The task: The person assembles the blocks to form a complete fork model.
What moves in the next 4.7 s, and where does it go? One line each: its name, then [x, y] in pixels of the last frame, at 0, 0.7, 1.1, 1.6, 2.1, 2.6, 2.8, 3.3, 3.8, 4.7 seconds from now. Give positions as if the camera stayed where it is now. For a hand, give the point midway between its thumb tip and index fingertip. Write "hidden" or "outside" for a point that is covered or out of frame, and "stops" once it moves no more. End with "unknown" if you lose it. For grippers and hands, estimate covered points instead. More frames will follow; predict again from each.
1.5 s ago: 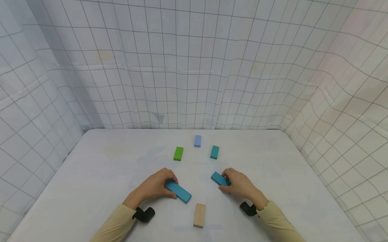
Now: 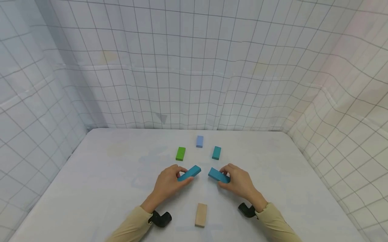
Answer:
long blue block: [190, 174] [193, 174] [195, 176] [196, 178] [196, 179] [197, 179] [198, 179] [201, 180] stops
long blue block: [220, 176] [218, 173] [218, 173] [220, 173] [221, 173] [219, 172] [219, 170] [213, 165] [205, 159] [201, 163]
left hand: [184, 176] [188, 175] [189, 178] [190, 178] [188, 179] [193, 186] [193, 186] [196, 188] stops
right hand: [213, 179] [211, 175] [212, 175] [213, 175] [214, 175] [213, 174] [213, 173] [207, 167] [199, 161] [197, 163]

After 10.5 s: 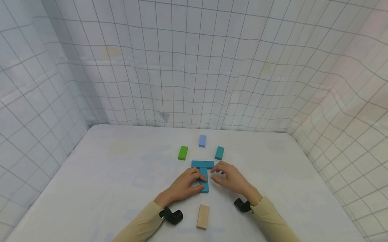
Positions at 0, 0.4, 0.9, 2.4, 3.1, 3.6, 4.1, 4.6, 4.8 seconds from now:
plain wooden block: [203, 217] [203, 217] [203, 217] [207, 208] [207, 206] [206, 202] stops
right hand: [205, 176] [202, 199] [198, 215] [201, 208] [204, 210] [202, 206] stops

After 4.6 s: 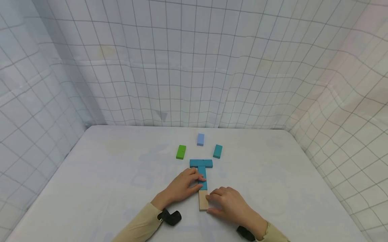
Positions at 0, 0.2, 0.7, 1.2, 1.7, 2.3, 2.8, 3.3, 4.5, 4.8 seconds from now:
left hand: [198, 183] [198, 183] [199, 190] stops
right hand: [201, 205] [201, 205] [201, 205] [201, 205] [203, 199] [214, 152] [211, 152] [208, 154] stops

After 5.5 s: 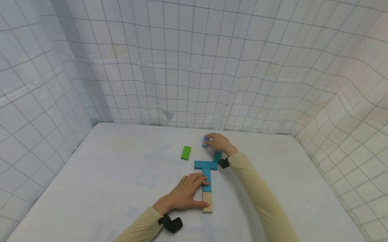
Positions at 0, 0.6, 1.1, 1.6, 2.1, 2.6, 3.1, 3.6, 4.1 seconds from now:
short lavender-blue block: [206, 142] [206, 147] [206, 153] stops
right hand: [199, 139] [199, 148] [199, 154] [200, 154] [200, 162] [202, 167] [202, 168] unknown

